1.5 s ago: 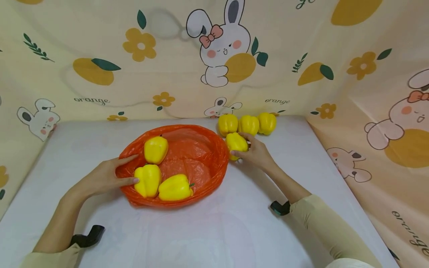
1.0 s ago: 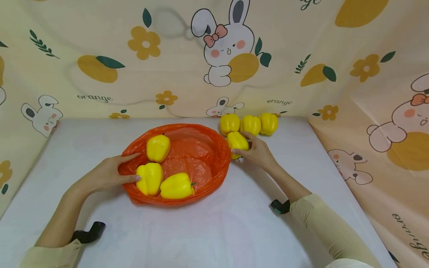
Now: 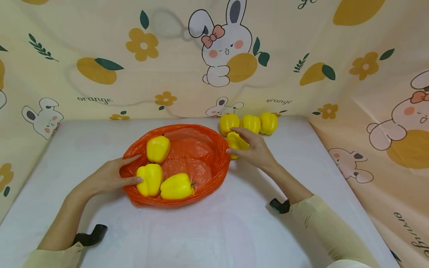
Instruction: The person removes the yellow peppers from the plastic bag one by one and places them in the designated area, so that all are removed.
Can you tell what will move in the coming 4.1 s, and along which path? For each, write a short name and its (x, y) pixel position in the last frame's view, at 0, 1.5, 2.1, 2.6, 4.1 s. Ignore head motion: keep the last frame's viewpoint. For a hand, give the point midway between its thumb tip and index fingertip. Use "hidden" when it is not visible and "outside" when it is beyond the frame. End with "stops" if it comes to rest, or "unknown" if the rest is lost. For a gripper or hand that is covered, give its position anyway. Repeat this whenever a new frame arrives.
yellow bell pepper: (176, 187) (176, 187) (177, 192) (178, 190) (212, 156)
right hand: (232, 140) (182, 178) (181, 189) (180, 190) (215, 153)

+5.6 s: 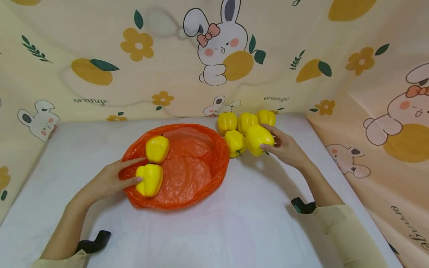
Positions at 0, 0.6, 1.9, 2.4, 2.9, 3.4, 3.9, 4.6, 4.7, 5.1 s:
right hand: (264, 135) (265, 138) (261, 135) (261, 129) (243, 128) (221, 133) (199, 138) (170, 145) (168, 146) (163, 146)

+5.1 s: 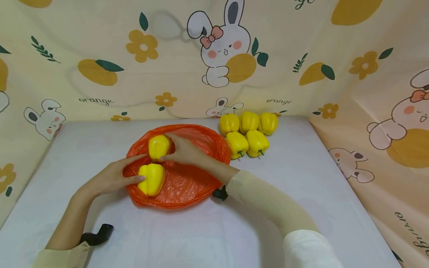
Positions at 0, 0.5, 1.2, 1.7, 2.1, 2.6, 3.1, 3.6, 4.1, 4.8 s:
yellow bell pepper: (159, 147) (161, 146) (170, 148) (179, 144) (188, 140) (202, 135) (217, 131) (233, 130) (253, 127) (269, 128)
right hand: (166, 146) (166, 144) (173, 147) (184, 143) (193, 138) (208, 133) (222, 129) (239, 128) (258, 126) (275, 128)

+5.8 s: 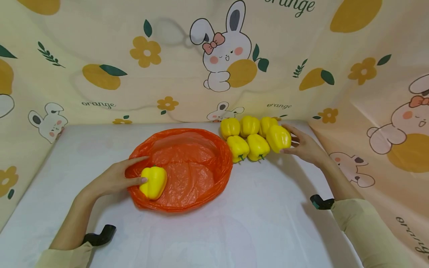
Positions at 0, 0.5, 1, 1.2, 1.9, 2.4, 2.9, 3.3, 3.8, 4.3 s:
yellow bell pepper: (279, 139) (279, 144) (275, 146) stops
right hand: (284, 138) (284, 142) (280, 145) (280, 145) (282, 139) (271, 136) (251, 143) (230, 148) (208, 157) (182, 167)

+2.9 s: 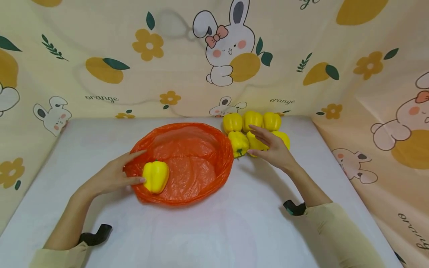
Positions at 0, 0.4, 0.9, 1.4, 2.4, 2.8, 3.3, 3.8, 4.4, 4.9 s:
yellow bell pepper: (156, 177) (156, 177) (156, 177) (156, 177) (155, 175) (154, 175) (163, 174) (182, 164) (207, 159) (227, 157)
right hand: (253, 139) (232, 144) (210, 152) (184, 161) (161, 174) (158, 173) (168, 172) (188, 163) (214, 157) (235, 156)

